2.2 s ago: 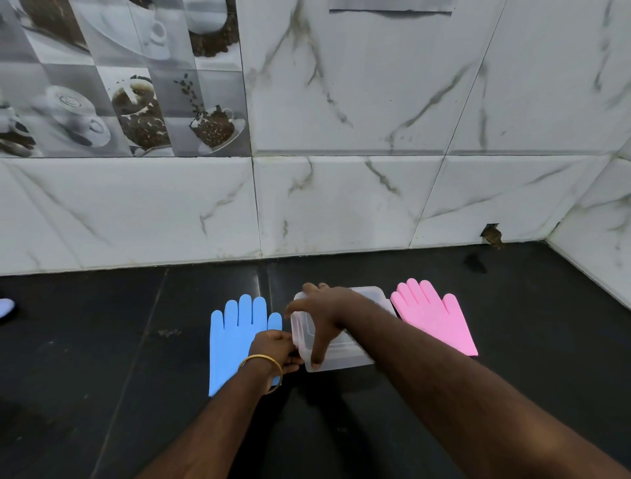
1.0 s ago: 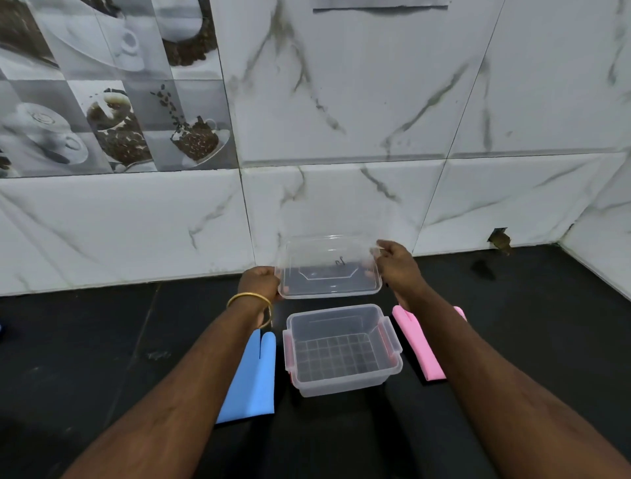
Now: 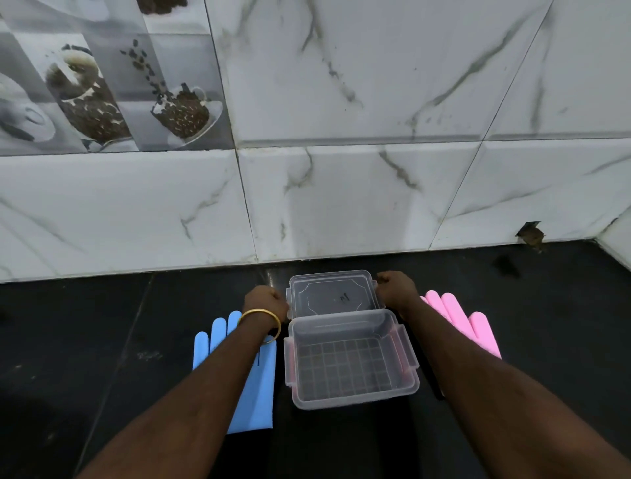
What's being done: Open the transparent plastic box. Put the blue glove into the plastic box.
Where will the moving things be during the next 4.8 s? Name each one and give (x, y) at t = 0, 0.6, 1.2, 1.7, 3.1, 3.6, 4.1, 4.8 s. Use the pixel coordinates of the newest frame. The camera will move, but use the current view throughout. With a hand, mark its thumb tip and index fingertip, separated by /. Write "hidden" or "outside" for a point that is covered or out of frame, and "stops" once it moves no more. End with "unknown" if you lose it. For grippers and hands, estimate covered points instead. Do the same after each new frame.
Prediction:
blue rubber glove: (249, 381) (233, 381) (226, 377) (277, 313) (350, 347) (341, 354) (342, 355) (339, 369)
left hand: (287, 305)/(284, 307) (234, 411)/(186, 380) (219, 372)/(215, 366) (285, 310)/(276, 297) (307, 316)/(338, 321) (322, 342)/(340, 340) (319, 337)/(341, 347) (313, 353)/(295, 344)
right hand: (375, 290)/(372, 292) (350, 291)/(366, 275) (313, 321)/(325, 308) (327, 301)/(306, 304) (385, 331)/(384, 321) (370, 349)/(358, 326) (365, 354)/(358, 340) (366, 354)/(358, 340)

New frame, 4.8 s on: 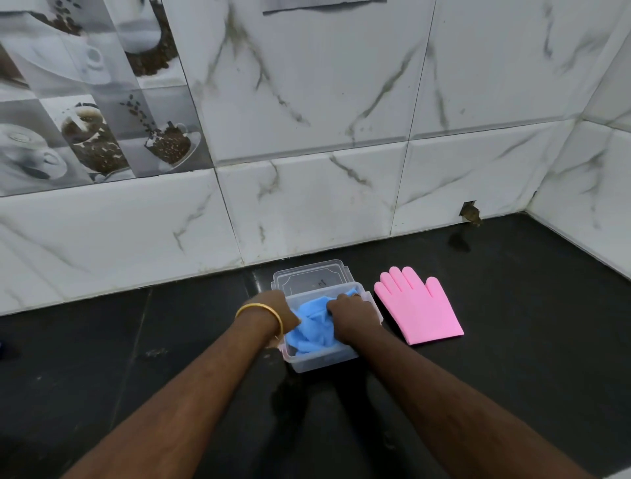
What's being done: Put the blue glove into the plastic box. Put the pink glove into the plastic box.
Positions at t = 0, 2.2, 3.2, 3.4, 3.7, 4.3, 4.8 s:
blue rubber glove: (315, 325) (333, 340) stops
pink rubber glove: (419, 306) (419, 306) (424, 301) (428, 292) (436, 275) (443, 257) (343, 225)
left hand: (294, 318)/(280, 316) (376, 289)/(368, 277) (413, 314)/(404, 305) (468, 311)/(430, 309) (435, 291)/(433, 275) (458, 295)/(454, 295) (342, 253)/(382, 269)
right hand: (340, 317)/(333, 309) (384, 272)/(374, 268) (435, 317)/(443, 314) (440, 311)/(432, 309) (443, 279)/(438, 278) (442, 263)/(427, 268) (364, 228)/(351, 229)

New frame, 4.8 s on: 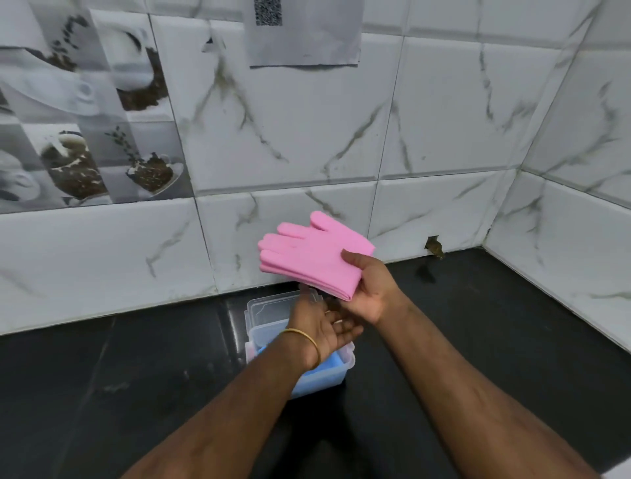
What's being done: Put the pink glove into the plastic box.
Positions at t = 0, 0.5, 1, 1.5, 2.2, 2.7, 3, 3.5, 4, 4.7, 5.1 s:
pink rubber glove: (317, 256) (293, 316) (293, 337) (290, 341) (292, 349) (303, 357) (306, 358) (301, 361) (300, 361) stops
left hand: (316, 282)/(353, 298) (263, 294)/(284, 301) (280, 337)/(286, 336) (282, 353)/(289, 346) (296, 355)/(294, 356) (291, 367)/(298, 344) (285, 380)/(294, 335) (285, 382)/(298, 338) (283, 353)/(294, 339) (275, 373)/(294, 349) (274, 374)/(297, 354)
right hand: (336, 259)/(324, 259) (315, 312)/(310, 314) (329, 333)/(331, 324) (316, 341)/(301, 331) (314, 350)/(302, 341) (323, 343)/(301, 334) (330, 358)/(307, 334) (313, 339)/(307, 335) (319, 343)/(302, 334) (317, 342)/(302, 340) (315, 345)/(305, 338)

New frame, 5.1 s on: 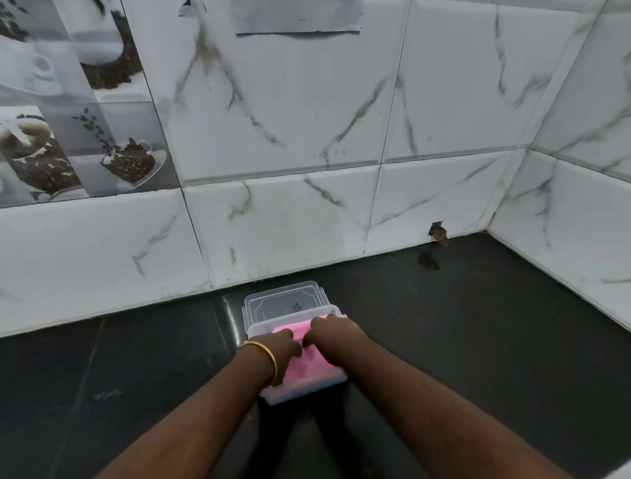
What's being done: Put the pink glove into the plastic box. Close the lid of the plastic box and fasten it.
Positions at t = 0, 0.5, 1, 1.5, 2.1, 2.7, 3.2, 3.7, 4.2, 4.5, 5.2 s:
transparent plastic lid: (285, 303) (285, 303) (285, 303) (285, 302) (286, 268) (301, 348) (302, 349) (300, 345) (295, 345) (295, 345) (303, 343)
pink rubber glove: (305, 357) (306, 355) (307, 344) stops
left hand: (277, 376)/(300, 353) (281, 363)/(301, 355) (291, 348)/(295, 333) (259, 307)/(248, 319) (225, 258)/(231, 273) (255, 377)/(247, 359) (257, 372)/(249, 357) (263, 351)/(230, 332) (298, 340)/(265, 305) (300, 340)/(266, 306) (252, 348)/(264, 361)
right hand: (320, 344)/(308, 337) (316, 346)/(308, 347) (312, 289)/(316, 288) (316, 300)/(319, 304) (347, 234)/(336, 249) (351, 331)/(354, 320) (346, 330)/(352, 322) (335, 323)/(350, 303) (298, 329)/(306, 294) (297, 330)/(305, 295) (259, 338)/(254, 311)

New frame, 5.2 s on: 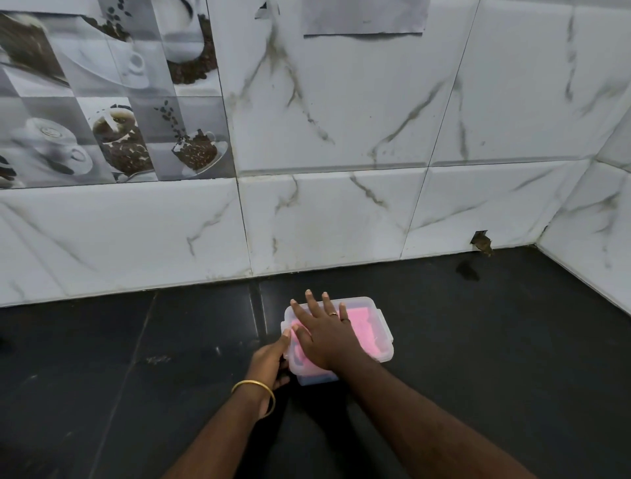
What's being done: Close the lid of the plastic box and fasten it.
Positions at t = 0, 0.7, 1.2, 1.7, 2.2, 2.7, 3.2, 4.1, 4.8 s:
transparent plastic lid: (338, 335) (338, 334) (338, 335) (345, 336) (338, 337) (337, 336) (337, 336) (338, 335) (323, 283)
transparent plastic box with red latches: (337, 344) (337, 343) (337, 343) (345, 345) (338, 346) (338, 344) (337, 345) (339, 342) (324, 291)
left hand: (290, 333)/(299, 348) (296, 330)/(292, 329) (297, 331)/(285, 319) (318, 332)/(313, 297) (364, 369)/(337, 302) (364, 369)/(337, 300) (366, 371)/(337, 300) (309, 372)/(288, 339) (299, 308)/(283, 298)
right hand: (297, 325)/(293, 299) (296, 331)/(291, 305) (297, 329)/(293, 303) (334, 314)/(326, 288) (378, 322)/(369, 340) (378, 323)/(377, 332) (381, 321)/(379, 329) (378, 357)/(387, 326) (353, 298)/(361, 282)

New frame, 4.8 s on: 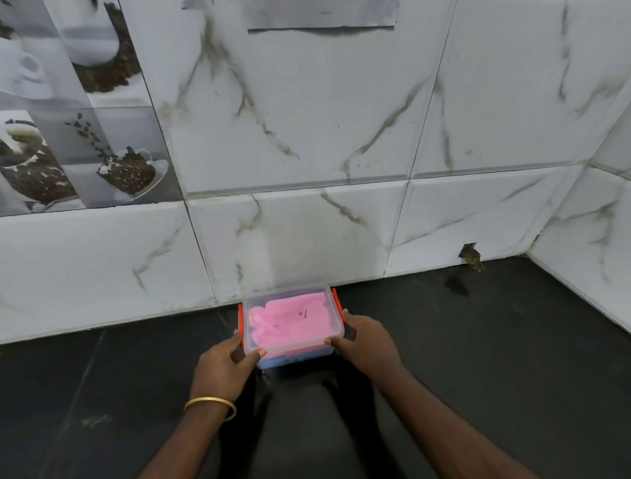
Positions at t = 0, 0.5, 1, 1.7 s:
transparent plastic lid: (292, 319) (287, 300) stops
transparent plastic box with red latches: (293, 329) (288, 309) stops
left hand: (263, 353)/(246, 338) (260, 325)/(244, 309) (267, 321)/(226, 293) (286, 317)/(237, 277)
right hand: (326, 337)/(337, 314) (320, 315)/(330, 295) (307, 322)/(338, 277) (292, 320)/(326, 268)

